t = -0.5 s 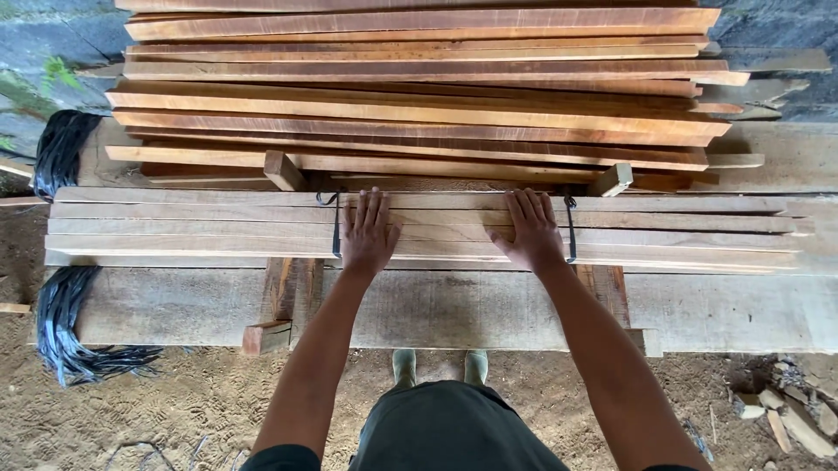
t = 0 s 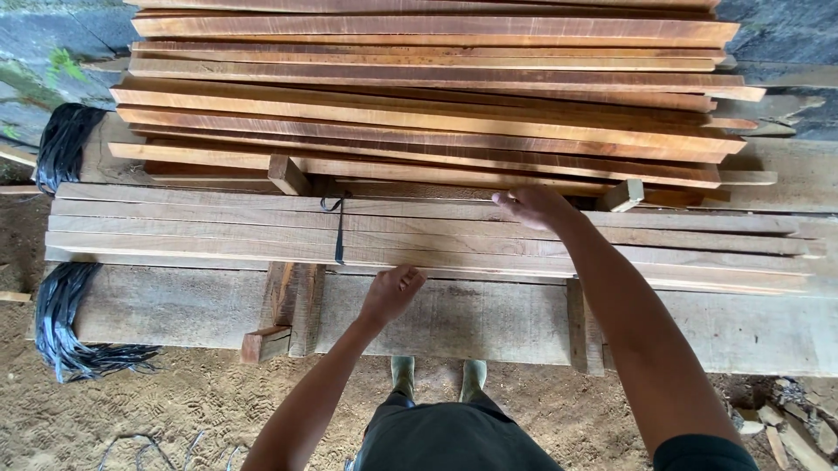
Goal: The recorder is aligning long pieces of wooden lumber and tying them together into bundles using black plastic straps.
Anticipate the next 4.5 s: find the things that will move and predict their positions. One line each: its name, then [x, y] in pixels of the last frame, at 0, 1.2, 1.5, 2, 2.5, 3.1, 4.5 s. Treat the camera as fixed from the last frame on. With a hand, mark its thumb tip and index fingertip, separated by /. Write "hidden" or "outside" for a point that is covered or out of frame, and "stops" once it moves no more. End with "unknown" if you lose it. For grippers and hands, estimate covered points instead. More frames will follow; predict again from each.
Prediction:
tied bundle of pale wooden slats: [435, 239] [426, 256] [460, 241] [553, 236] [715, 318] outside [832, 385]
left hand: [423, 277]/[418, 279] [358, 263]/[362, 271] [346, 237]/[351, 233] [434, 186]/[435, 178] [593, 252]/[581, 229] [829, 317]/[769, 275] [790, 311]/[755, 293]
right hand: [491, 198]/[508, 201] [486, 240]/[516, 256] [517, 235]/[558, 247] [662, 262]/[697, 283] [824, 384]/outside outside outside

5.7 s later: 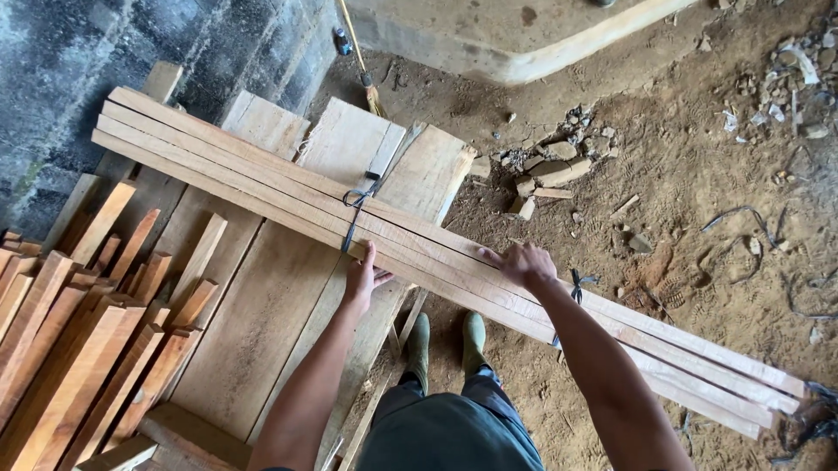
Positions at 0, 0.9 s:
tied bundle of pale wooden slats: [429, 258] [434, 216]
left hand: [369, 241]/[370, 258] [366, 205]/[367, 224]
right hand: [492, 262]/[506, 276] [488, 205]/[517, 231]

